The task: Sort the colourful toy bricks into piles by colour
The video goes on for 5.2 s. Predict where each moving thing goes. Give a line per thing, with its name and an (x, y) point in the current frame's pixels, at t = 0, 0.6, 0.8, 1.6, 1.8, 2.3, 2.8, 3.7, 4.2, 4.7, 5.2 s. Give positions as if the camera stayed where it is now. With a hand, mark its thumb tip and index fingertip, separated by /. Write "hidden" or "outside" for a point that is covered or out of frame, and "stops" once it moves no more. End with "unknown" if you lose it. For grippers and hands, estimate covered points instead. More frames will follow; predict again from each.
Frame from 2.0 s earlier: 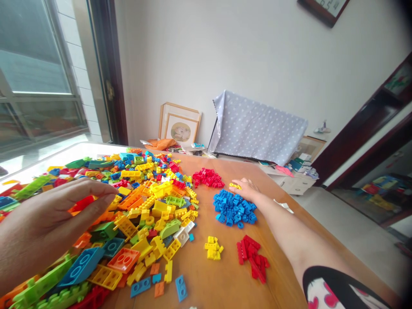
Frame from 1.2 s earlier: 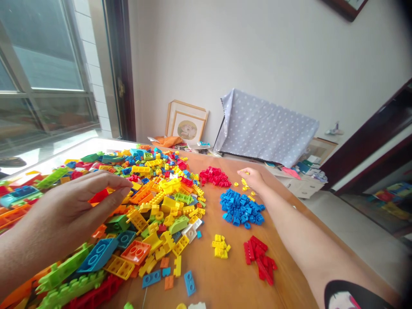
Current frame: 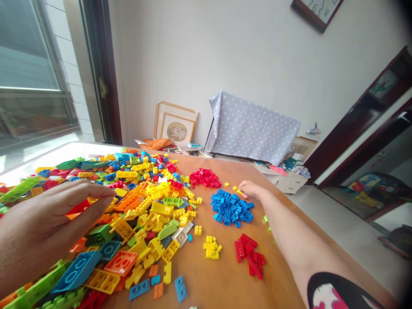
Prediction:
right hand: (236, 190)/(239, 191) (225, 189)/(228, 187) (225, 185)/(227, 183) (221, 187)/(220, 182) (223, 188)/(223, 183) (225, 180)/(226, 179) (220, 181)/(220, 178) (219, 189)/(219, 185) (219, 185)/(221, 184) (181, 199)/(180, 194) (173, 263)/(173, 244)

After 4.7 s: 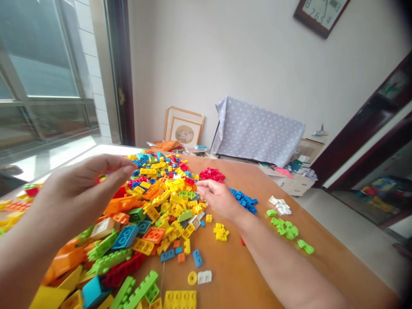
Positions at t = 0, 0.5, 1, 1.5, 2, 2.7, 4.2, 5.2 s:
large light blue brick: (126, 237) (126, 237) (126, 237) (126, 237) (137, 242) (154, 249) stops
right hand: (199, 188)/(196, 186) (198, 227)/(194, 220) (187, 252)/(183, 245) (149, 254)/(144, 246) outside/(39, 229) (137, 216)/(145, 214) (138, 187)/(139, 186) (145, 183)/(140, 179)

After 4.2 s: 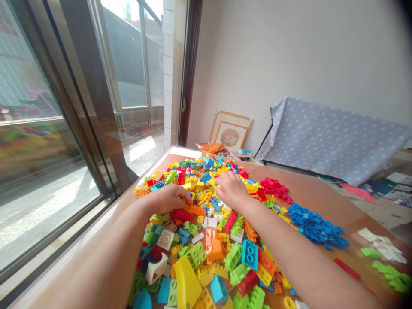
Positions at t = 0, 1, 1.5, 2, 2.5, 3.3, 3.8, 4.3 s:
small blue brick: hidden hidden hidden hidden hidden hidden (216, 200) (239, 192)
left hand: (181, 205)/(190, 206) (185, 194)/(189, 193) (160, 175)/(163, 172) (166, 179)/(168, 178) (170, 179)/(173, 181) (173, 178)/(172, 177) (176, 169)/(173, 167) unknown
right hand: (218, 188)/(217, 188) (220, 185)/(213, 180) (189, 173)/(190, 170) (194, 196)/(197, 196) (214, 212)/(212, 214) (211, 188)/(210, 188) (222, 206)/(223, 203) (233, 197)/(231, 199)

